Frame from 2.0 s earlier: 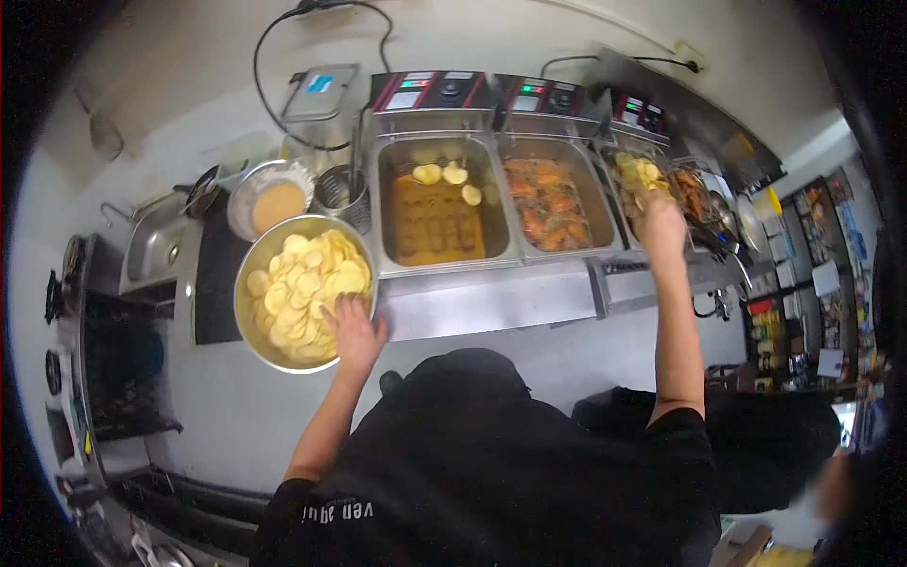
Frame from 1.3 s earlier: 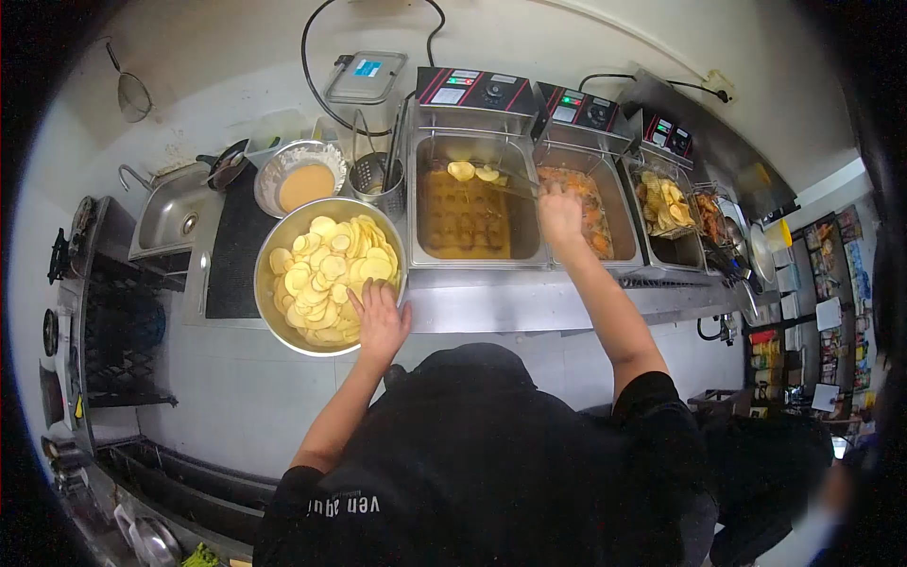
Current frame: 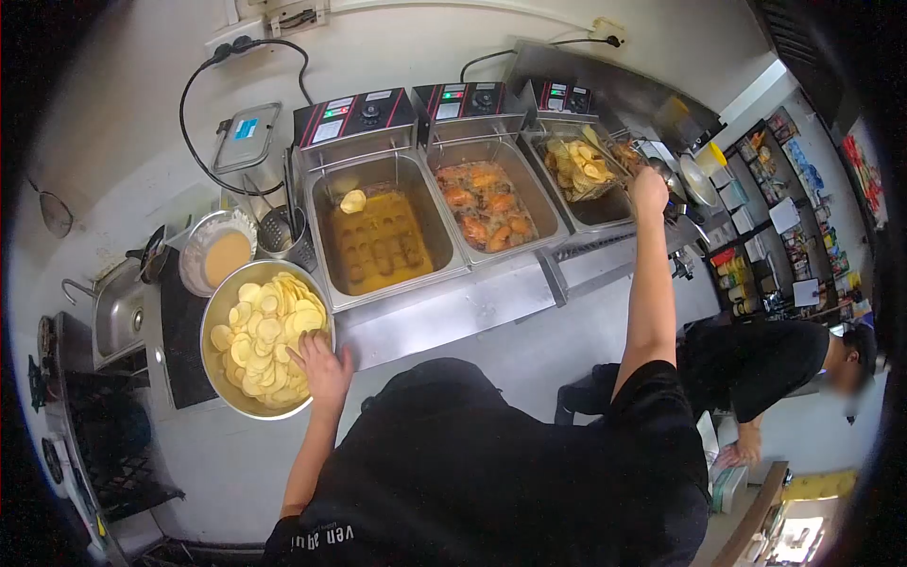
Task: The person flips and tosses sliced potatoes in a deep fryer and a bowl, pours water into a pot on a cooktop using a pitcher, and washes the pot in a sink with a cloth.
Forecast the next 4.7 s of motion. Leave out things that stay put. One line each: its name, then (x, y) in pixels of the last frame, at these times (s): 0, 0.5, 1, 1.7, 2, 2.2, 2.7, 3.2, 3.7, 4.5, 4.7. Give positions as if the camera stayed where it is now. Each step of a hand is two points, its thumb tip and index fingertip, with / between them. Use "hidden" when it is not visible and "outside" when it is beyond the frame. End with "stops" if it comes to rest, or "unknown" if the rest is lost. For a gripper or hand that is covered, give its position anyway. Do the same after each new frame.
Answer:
metal tongs: (618, 157) (387, 204) (409, 197) (627, 150) (541, 170) (432, 218) (336, 267) (316, 241) (287, 224) (290, 197) (290, 197)
left hand: (344, 348)/(322, 335) (341, 349)/(320, 336) (342, 351)/(321, 337) (343, 343)/(320, 335) (348, 340)/(315, 336) (349, 340)/(316, 335) (287, 396)/(266, 384) (242, 389)/(227, 378) (260, 367)/(236, 352) (268, 366)/(229, 342) (263, 359)/(227, 339)
right hand: (636, 175)/(641, 176) (422, 216)/(419, 211) (443, 217)/(442, 209) (645, 176)/(652, 168) (557, 200)/(547, 206) (469, 243)/(455, 244) (325, 318)/(320, 302) (301, 284)/(310, 274) (241, 243)/(261, 233) (265, 305)/(283, 273) (271, 310)/(274, 280)

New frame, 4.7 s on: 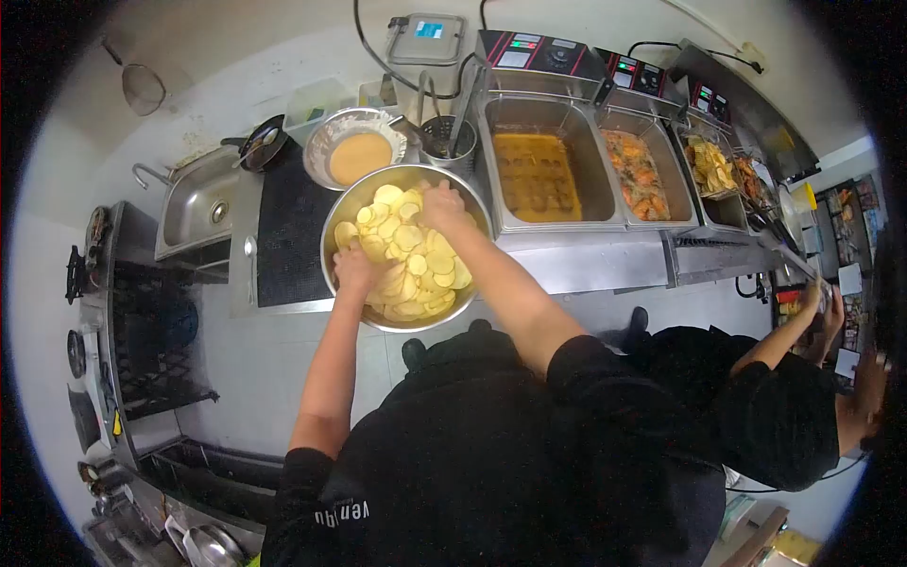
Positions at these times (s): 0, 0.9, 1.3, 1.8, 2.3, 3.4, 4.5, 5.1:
handful of raw potato slices: (419, 198) (425, 195) (532, 159) (532, 184) (532, 184) (532, 184) hidden hidden
handful of raw potato slices: hidden hidden hidden hidden (380, 261) (411, 234) hidden hidden
left hand: (394, 267)/(352, 239) (391, 272)/(371, 242) (390, 281)/(376, 243) (387, 288)/(378, 241) (383, 284)/(379, 240) (400, 257)/(403, 211) (356, 259)/(354, 232) (347, 272)/(349, 249)
right hand: (418, 217)/(426, 188) (439, 205)/(428, 178) (547, 162)/(543, 135) (440, 226)/(440, 205) (395, 297)/(380, 247) (399, 249)/(406, 211) (406, 264)/(432, 221) (396, 245)/(379, 215)

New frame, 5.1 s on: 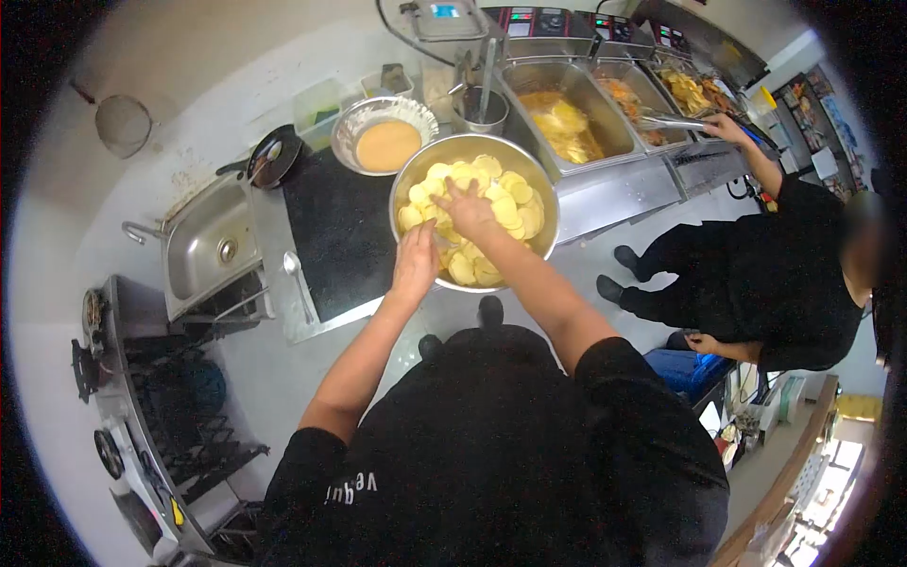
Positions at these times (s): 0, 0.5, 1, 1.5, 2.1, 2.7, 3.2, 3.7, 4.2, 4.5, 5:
handful of raw potato slices: hidden hidden (458, 177) (489, 180) (576, 111) hidden hidden hidden hidden hidden hidden
handful of raw potato slices: hidden hidden hidden hidden hidden hidden hidden (501, 194) (508, 176) (556, 110) hidden
right hand: (462, 213)/(437, 188) (457, 196)/(435, 183) (466, 179)/(446, 165) (489, 187)/(483, 165) (587, 120)/(582, 101) (482, 230)/(479, 195) (482, 215)/(481, 190) (499, 207)/(491, 191) (519, 187)/(506, 158) (553, 116)/(553, 87) (501, 218)/(491, 202)

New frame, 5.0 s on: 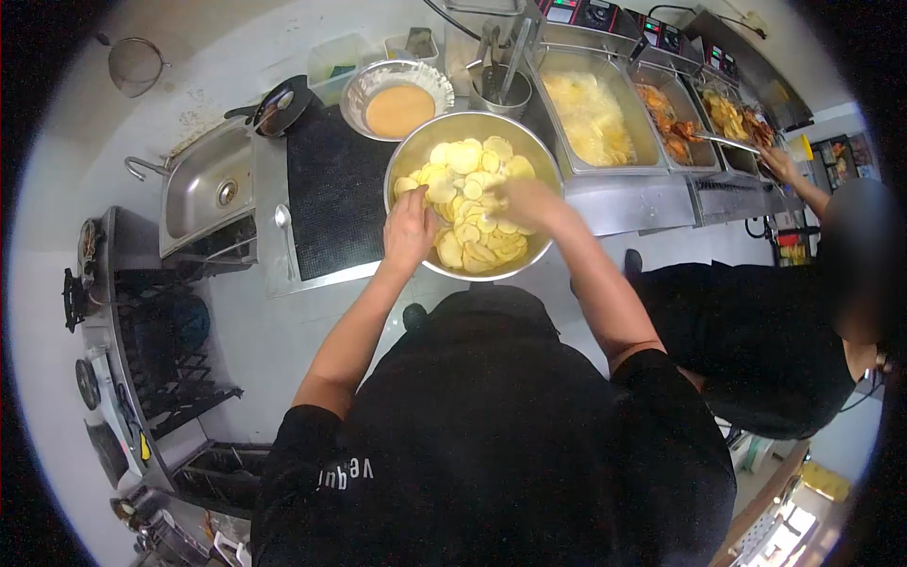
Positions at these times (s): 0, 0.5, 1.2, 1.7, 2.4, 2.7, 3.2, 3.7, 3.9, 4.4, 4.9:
handful of raw potato slices: hidden (494, 231) (529, 207) (602, 111) hidden hidden hidden hidden hidden hidden hidden
handful of raw potato slices: hidden hidden hidden hidden (570, 165) (579, 141) hidden hidden hidden hidden hidden
left hand: (427, 210)/(425, 189) (467, 245)/(471, 240) (479, 204)/(475, 199) (494, 205)/(489, 203) (487, 228)/(480, 218) (458, 257)/(450, 237) (460, 261)/(447, 231) (436, 200)/(430, 187) (427, 201)/(419, 185) (443, 248)/(437, 236) (400, 309)/(383, 268)
right hand: (499, 208)/(492, 189) (497, 234)/(494, 227) (529, 208)/(527, 188) (602, 116)/(597, 101) (579, 171)/(577, 159) (566, 150)/(570, 137) (512, 206)/(526, 174) (498, 186)/(505, 172) (465, 170)/(460, 145) (458, 227)/(454, 209) (355, 250)/(347, 227)

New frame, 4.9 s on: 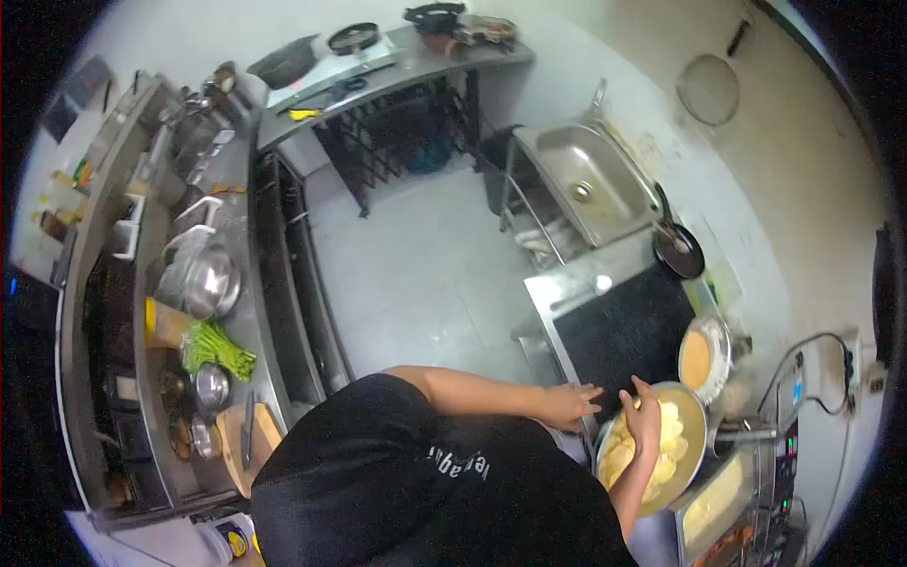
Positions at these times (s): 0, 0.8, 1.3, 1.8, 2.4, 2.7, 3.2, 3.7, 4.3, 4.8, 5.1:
clear plastic pitcher: (429, 48) (429, 48) (429, 48) (429, 48) (288, 53) (306, 59) (293, 71) (287, 56) (466, 41) (575, 153) (579, 160)
left hand: (573, 433)/(603, 411) (364, 195)/(358, 173) (334, 112)/(323, 103) (320, 101)/(311, 95) (311, 108)/(309, 100) (299, 113)/(297, 104) (300, 113)/(298, 104) (305, 112)/(303, 103) (328, 108)/(323, 97) (388, 77)/(381, 60) (397, 73)/(396, 73)
right hand: (625, 393)/(636, 378) (369, 166)/(373, 156) (392, 57)/(410, 55) (401, 37)/(403, 43) (280, 39)/(286, 36) (286, 56)/(289, 53) (274, 65)/(279, 61) (278, 35)/(285, 36) (429, 5)/(437, 13) (569, 117)/(578, 128) (576, 130)/(574, 139)

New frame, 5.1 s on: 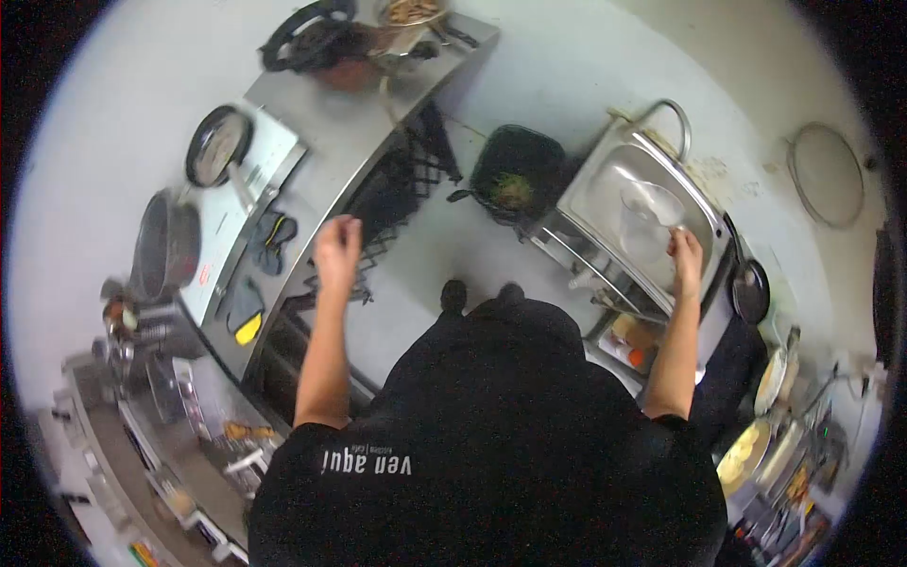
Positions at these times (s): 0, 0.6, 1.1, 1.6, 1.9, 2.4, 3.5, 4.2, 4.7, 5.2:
clear plastic pitcher: (649, 218) (655, 241) (689, 220) (727, 296) (715, 313) (722, 318) (737, 293) (727, 297) (737, 290) (709, 323)
left hand: (356, 226)/(349, 221) (554, 227)/(567, 213) stops
right hand: (674, 229)/(670, 238) (664, 243)/(673, 250) (707, 215)/(709, 230) (747, 285)/(743, 303) (742, 297)/(736, 316) (749, 308)/(740, 328) (761, 275)/(755, 295) (749, 277)/(750, 298) (762, 273)/(758, 295) (735, 300)/(733, 321)

